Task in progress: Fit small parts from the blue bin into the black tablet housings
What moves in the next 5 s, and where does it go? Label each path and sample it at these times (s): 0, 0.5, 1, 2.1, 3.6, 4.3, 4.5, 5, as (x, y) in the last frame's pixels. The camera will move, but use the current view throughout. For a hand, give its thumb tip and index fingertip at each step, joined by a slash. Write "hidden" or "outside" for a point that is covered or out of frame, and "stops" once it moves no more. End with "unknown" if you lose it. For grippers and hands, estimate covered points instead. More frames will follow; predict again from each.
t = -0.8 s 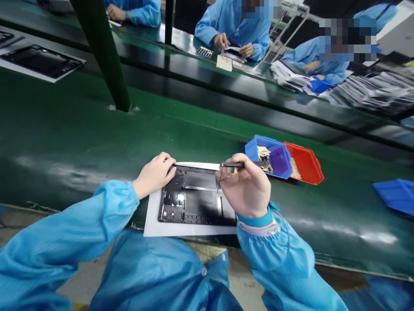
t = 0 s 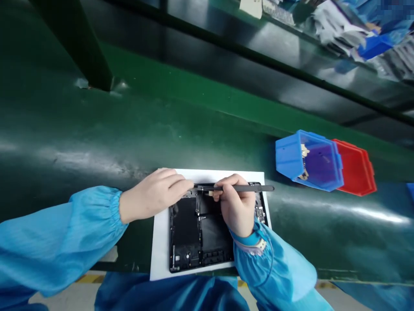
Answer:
black tweezers: (234, 187) (223, 186) (222, 186) (220, 188) (228, 188) (206, 203) (194, 214) (209, 198)
small black flex part with wire: (207, 193) (194, 190) stops
left hand: (184, 191)/(188, 191) (176, 190)/(176, 194) (177, 190)/(175, 194) (176, 191)/(181, 191) (173, 195)/(187, 189) (174, 196)/(188, 186) (173, 199)/(184, 191) (176, 203)/(187, 192)
right hand: (223, 181)/(219, 187) (202, 181)/(205, 189) (200, 182)/(203, 189) (199, 184)/(201, 189) (206, 183)/(208, 189) (203, 201)/(205, 201) (190, 207)/(196, 209) (201, 190)/(199, 191)

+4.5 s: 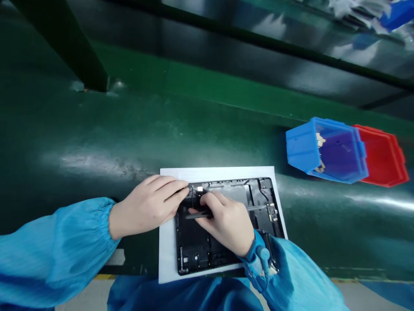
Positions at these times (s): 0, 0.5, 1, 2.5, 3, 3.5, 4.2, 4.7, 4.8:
black tablet housing on white sheet: (226, 225) (226, 226) (226, 227) (193, 164) (219, 80) (206, 73) stops
black tweezers: (201, 214) (213, 194) (212, 221) hidden hidden hidden outside stops
left hand: (177, 200)/(188, 191) (180, 204)/(191, 192) (182, 207)/(192, 191) (214, 116)/(211, 116) (237, 16)/(234, 11) (233, 82)/(239, 59) (249, 182)/(267, 155) (240, 178)/(262, 160) (240, 177)/(262, 164)
right hand: (195, 207)/(202, 209) (206, 189)/(203, 190) (199, 207)/(201, 203) (332, 242)/(318, 241) unknown

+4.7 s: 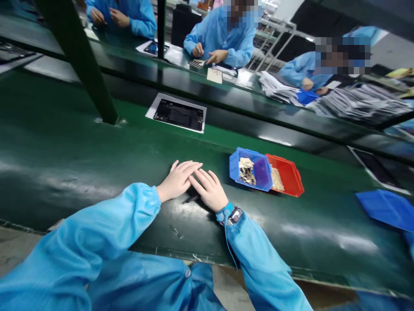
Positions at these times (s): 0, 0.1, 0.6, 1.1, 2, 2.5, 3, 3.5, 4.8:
left hand: (189, 176)/(202, 165) (187, 174)/(201, 167) (193, 173)/(197, 172) (194, 175)/(194, 179) (195, 176)/(194, 182) stops
right hand: (198, 185)/(188, 177) (197, 186)/(187, 177) (197, 187)/(188, 181) (201, 187)/(190, 179) (205, 190)/(193, 183) stops

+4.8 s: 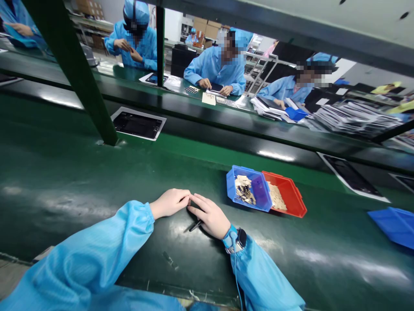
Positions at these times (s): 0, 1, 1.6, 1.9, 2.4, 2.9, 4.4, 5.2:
black tweezers: (197, 225) hidden (244, 180) (253, 181) (264, 180) (311, 178) (327, 179) (358, 183)
small black flex part with wire: hidden hidden hidden hidden hidden (259, 181) (269, 180) (281, 183)
beige backing paper piece: hidden hidden hidden hidden hidden (255, 181) (265, 181) (268, 176)
left hand: (188, 197)/(188, 204) (188, 197)/(189, 206) (189, 198)/(188, 207) (190, 199)/(188, 207) (214, 193)/(214, 200) (258, 182)/(255, 184) (267, 178)/(265, 179) (263, 172)/(264, 176)
right hand: (198, 213)/(188, 207) (233, 195)/(223, 185) (235, 183)/(235, 179) (238, 184)/(240, 181) (247, 183)/(243, 182) (263, 180)/(262, 178) (272, 182)/(266, 185) (291, 183)/(288, 185)

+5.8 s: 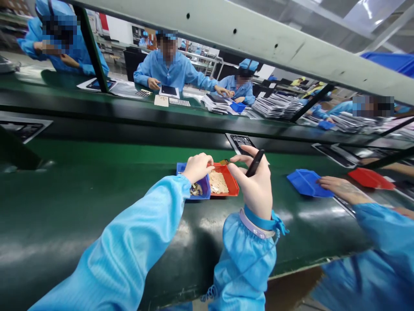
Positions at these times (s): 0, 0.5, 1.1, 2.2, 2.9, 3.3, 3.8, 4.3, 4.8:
black tweezers: (255, 164) (180, 188) (155, 208) (152, 209) (153, 214) (154, 213) (152, 215) (156, 216) (152, 214)
small black flex part with wire: (223, 162) (159, 212) (131, 209) (131, 218) (131, 220) (131, 219) (129, 222) stops
left hand: (215, 167)/(213, 167) (154, 206)/(153, 214) (125, 207)/(125, 213) (126, 213)/(125, 219) (124, 215)/(121, 221) (124, 214)/(122, 221) (123, 217)/(119, 224) (119, 218)/(116, 225) (122, 218)/(120, 226)
right hand: (229, 164)/(240, 147) (159, 207)/(160, 169) (142, 207)/(145, 201) (145, 209)/(143, 207) (144, 212)/(142, 211) (146, 211)/(143, 211) (145, 213)/(143, 213) (147, 213)/(147, 210) (144, 214)/(141, 213)

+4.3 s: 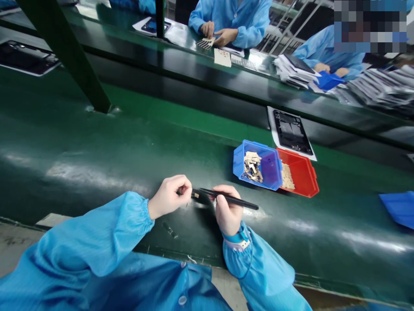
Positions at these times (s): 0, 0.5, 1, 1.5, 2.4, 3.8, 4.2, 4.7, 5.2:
black tablet housing on white sheet: (292, 132) (292, 132) (292, 132) (292, 132) (292, 132) hidden (163, 210) (175, 220) (175, 213)
black tweezers: (228, 199) (224, 195) (222, 192) (232, 185) (260, 198) (315, 217) (329, 295) outside (184, 173)
small black flex part with wire: (195, 195) (198, 196) (199, 193) (211, 183) (232, 197) (281, 213) (275, 280) outside (161, 177)
left hand: (187, 187)/(185, 193) (191, 189)/(189, 196) (190, 183)/(188, 187) (177, 164)/(167, 171) (186, 140)/(188, 143) unknown
right hand: (218, 192)/(216, 189) (214, 193)/(209, 190) (214, 189)/(210, 187) (222, 178)/(219, 178) (251, 193)/(244, 192) (310, 210)/(295, 207) (330, 289)/(303, 275) outside (176, 166)/(173, 170)

